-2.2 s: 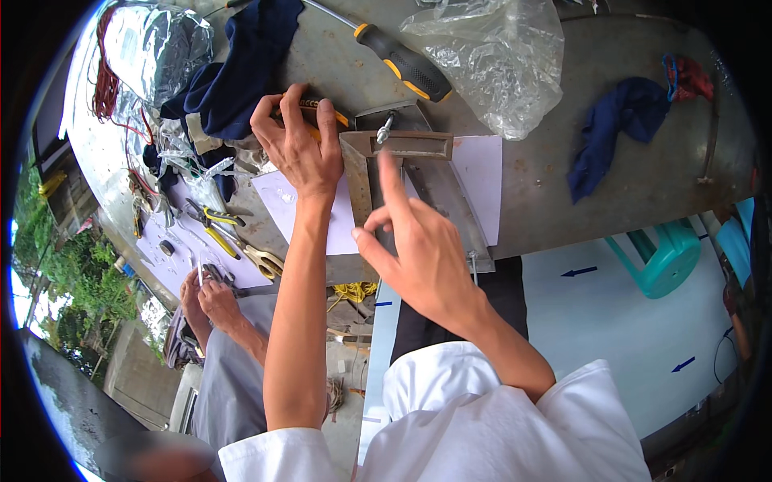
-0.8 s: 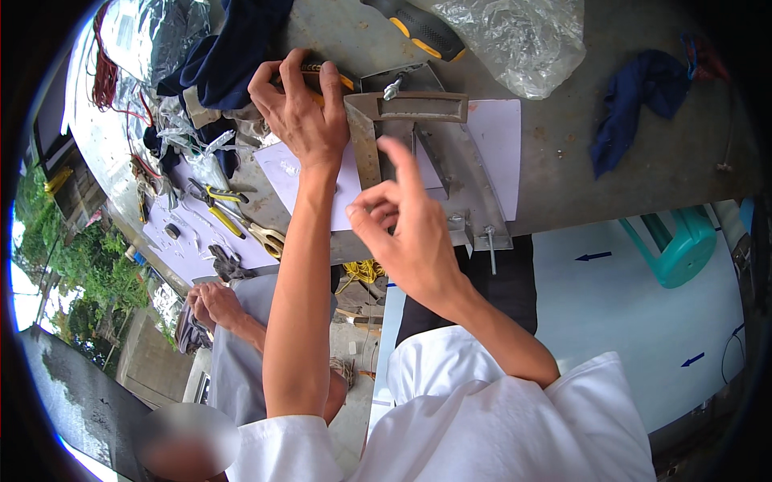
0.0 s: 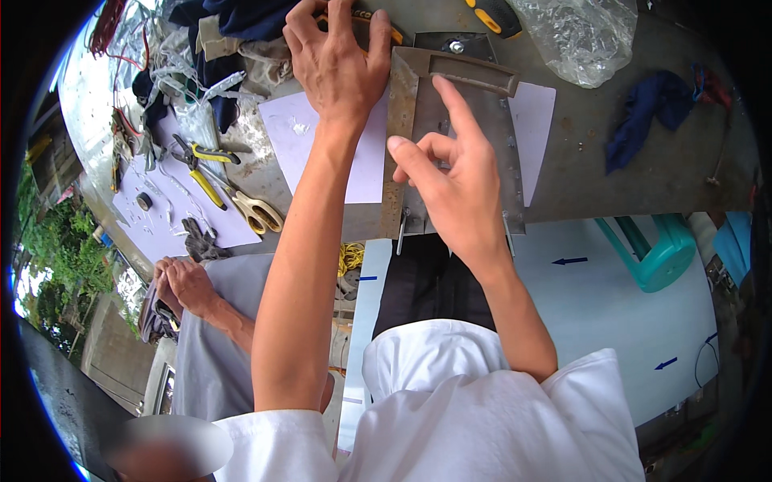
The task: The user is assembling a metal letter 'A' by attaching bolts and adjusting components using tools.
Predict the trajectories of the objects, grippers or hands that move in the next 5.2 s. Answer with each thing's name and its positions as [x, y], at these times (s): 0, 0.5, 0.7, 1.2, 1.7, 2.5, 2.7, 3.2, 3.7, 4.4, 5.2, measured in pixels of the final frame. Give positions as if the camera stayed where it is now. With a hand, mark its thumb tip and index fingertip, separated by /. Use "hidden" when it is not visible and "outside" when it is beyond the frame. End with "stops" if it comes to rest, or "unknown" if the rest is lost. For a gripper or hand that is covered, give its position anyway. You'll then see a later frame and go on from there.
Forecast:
orange and black pliers: [359, 22] hidden hidden hidden hidden hidden hidden [379, 20] [378, 18] [361, 25] hidden
right hand: [396, 142]/[449, 83] [439, 111]/[470, 69] [427, 108]/[465, 56] [436, 123]/[458, 74] [452, 93]/[491, 41] [452, 91]/[486, 29] [462, 100]/[481, 59] [469, 83]/[485, 49] [471, 85]/[488, 55] [464, 58]/[477, 46] [471, 35]/[480, 47]

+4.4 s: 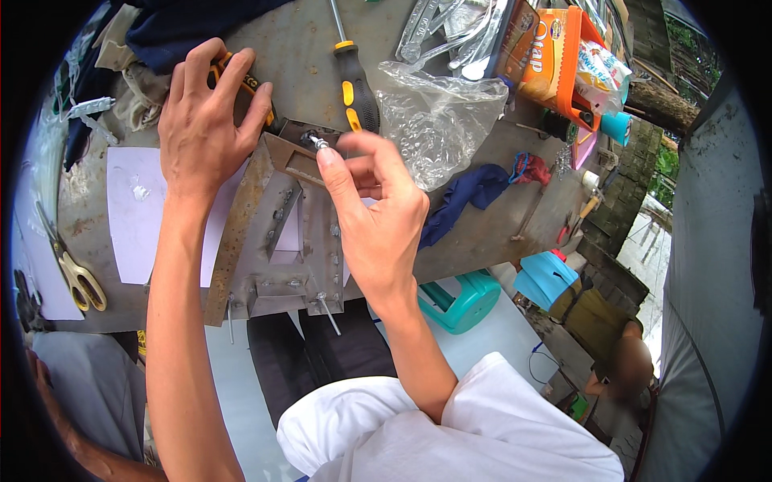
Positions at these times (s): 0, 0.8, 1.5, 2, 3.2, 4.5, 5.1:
silver bolt with nut: [318, 143] [322, 141] [324, 140] [318, 144] [318, 144] [338, 131] [351, 120]
left hand: [260, 85]/[250, 57] [267, 81]/[248, 57] [268, 80]/[246, 58] [260, 84]/[249, 54] [258, 87]/[249, 57] [270, 74]/[251, 50] [274, 71]/[255, 40]
right hand: [329, 156]/[339, 142] [343, 135]/[341, 144] [340, 133]/[338, 146] [552, 62]/[593, 55] [511, 25]/[564, 25] [348, 160]/[342, 124] [357, 163]/[365, 124]

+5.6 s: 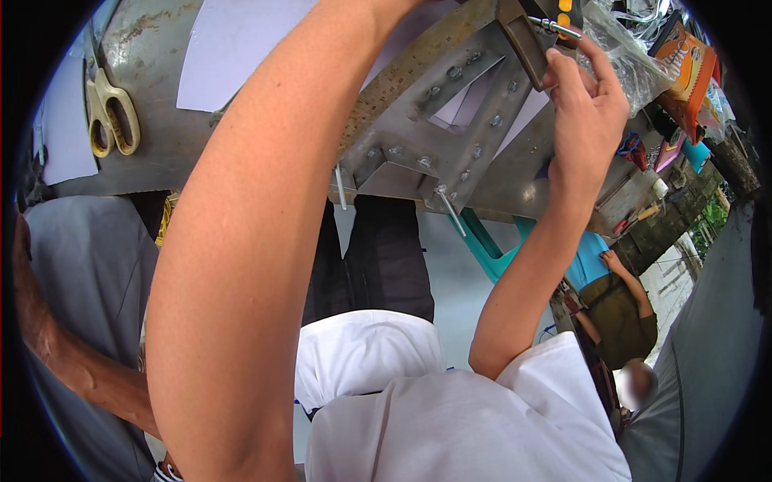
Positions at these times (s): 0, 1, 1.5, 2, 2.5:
right hand: [550, 51]/[555, 27] [563, 32]/[562, 35] [568, 29]/[552, 31] [556, 25]/[549, 32] [565, 35]/[559, 30]

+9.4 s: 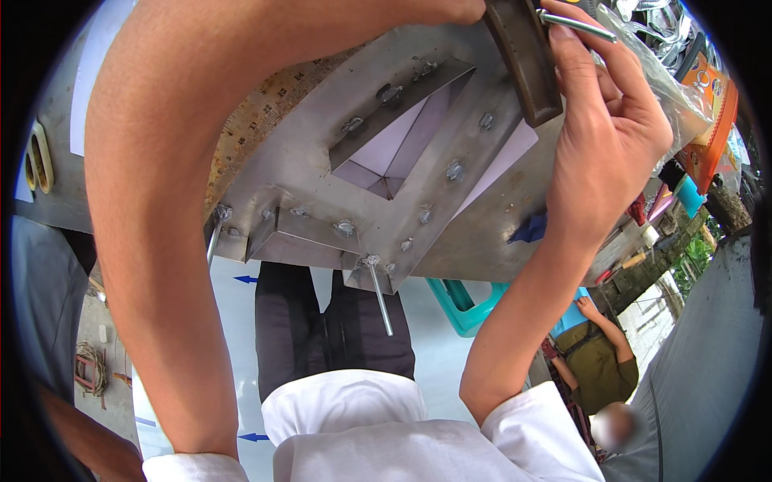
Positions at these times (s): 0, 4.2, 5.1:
rusty metal try square: hidden [517, 19] [455, 8]
silver bolt with nut: [577, 25] [573, 24] [559, 19]
right hand: [556, 33]/[555, 7] [550, 37]/[555, 13] [537, 104]/[569, 65]

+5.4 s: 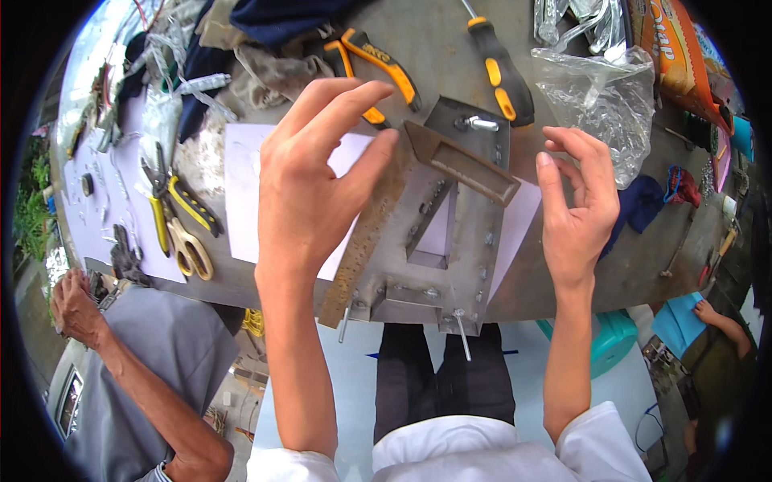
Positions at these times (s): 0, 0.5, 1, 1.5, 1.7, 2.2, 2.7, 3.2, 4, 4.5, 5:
rusty metal try square: [398, 163] [424, 146] [400, 164] [400, 168] [372, 186] [326, 248] [349, 265] [343, 272] [343, 272] [343, 272] hidden
open-end steel wrench: hidden [278, 240] [278, 240] [278, 240] [278, 240] [278, 240] [278, 240] [278, 240] [288, 273] [514, 311] [553, 292]
left hand: [384, 135]/[380, 93] [401, 72]/[350, 80] [389, 249]/[339, 189] [376, 236]/[361, 199] [345, 267]/[324, 230] [334, 297]/[311, 266] [343, 313]/[325, 280] [312, 293]/[294, 263] [305, 315]/[283, 285] [513, 325]/[497, 306] [543, 302]/[531, 288]
right hand: [541, 155]/[547, 124] [515, 170]/[520, 143] [488, 206]/[500, 159] [503, 204]/[513, 158] [481, 235]/[490, 187] [425, 277]/[417, 242] [434, 302]/[434, 271] [429, 303]/[435, 275] outside [521, 342]/[537, 298] [606, 277]/[605, 272]

